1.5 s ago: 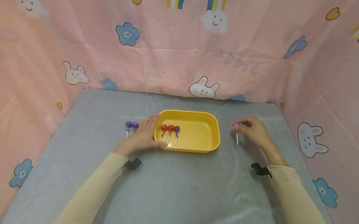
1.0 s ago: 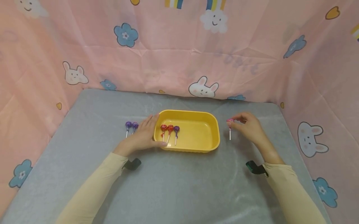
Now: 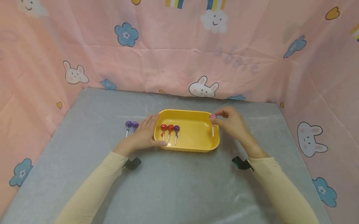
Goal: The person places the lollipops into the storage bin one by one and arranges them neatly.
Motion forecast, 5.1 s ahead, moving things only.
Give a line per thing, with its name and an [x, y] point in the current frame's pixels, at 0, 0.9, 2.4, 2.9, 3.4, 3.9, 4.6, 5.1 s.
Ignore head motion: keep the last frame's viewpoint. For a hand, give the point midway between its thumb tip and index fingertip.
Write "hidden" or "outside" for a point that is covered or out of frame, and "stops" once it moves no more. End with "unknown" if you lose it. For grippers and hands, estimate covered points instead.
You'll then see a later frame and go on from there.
pink lollipop: [213, 120] [199, 122] [186, 127] [185, 129] stops
right hand: [216, 118] [204, 119] [191, 123] [190, 126] [190, 127] stops

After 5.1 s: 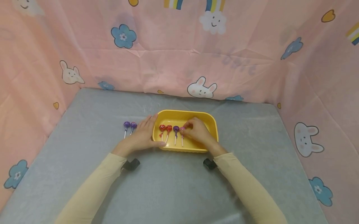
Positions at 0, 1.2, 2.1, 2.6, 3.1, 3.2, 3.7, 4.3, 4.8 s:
right hand: [188, 130] [186, 129] [188, 125] [199, 123] [213, 128] stops

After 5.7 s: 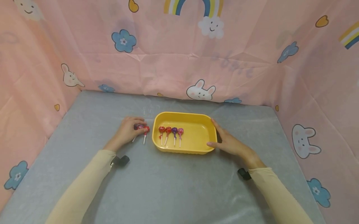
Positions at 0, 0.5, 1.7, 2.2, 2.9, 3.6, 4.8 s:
red lollipop: [146, 132] [146, 132] [147, 126] [152, 122] [163, 119] [179, 119] [188, 124]
left hand: [153, 127] [154, 128] [154, 122] [158, 119] [169, 116] [185, 116] [194, 120]

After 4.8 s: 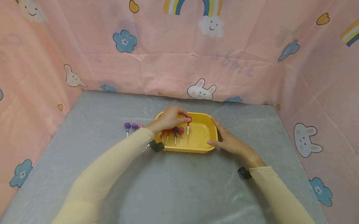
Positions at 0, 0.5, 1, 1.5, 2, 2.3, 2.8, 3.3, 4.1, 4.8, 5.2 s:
red lollipop: [188, 123] [190, 127] [189, 131] stops
left hand: [195, 119] [197, 125] [195, 129] [194, 130] [194, 130] [194, 131] [194, 132] [193, 132] [177, 104] [150, 110] [147, 119]

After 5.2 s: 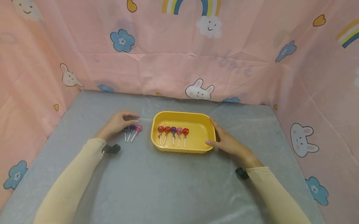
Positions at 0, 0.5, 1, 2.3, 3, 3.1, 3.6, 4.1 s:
pink lollipop: [138, 130] [138, 130] [138, 129] [140, 122] [155, 109] [160, 109] [180, 113] [190, 120]
left hand: [145, 119] [145, 124] [145, 127] [148, 119] [163, 107] [168, 106] [188, 111] [197, 118]

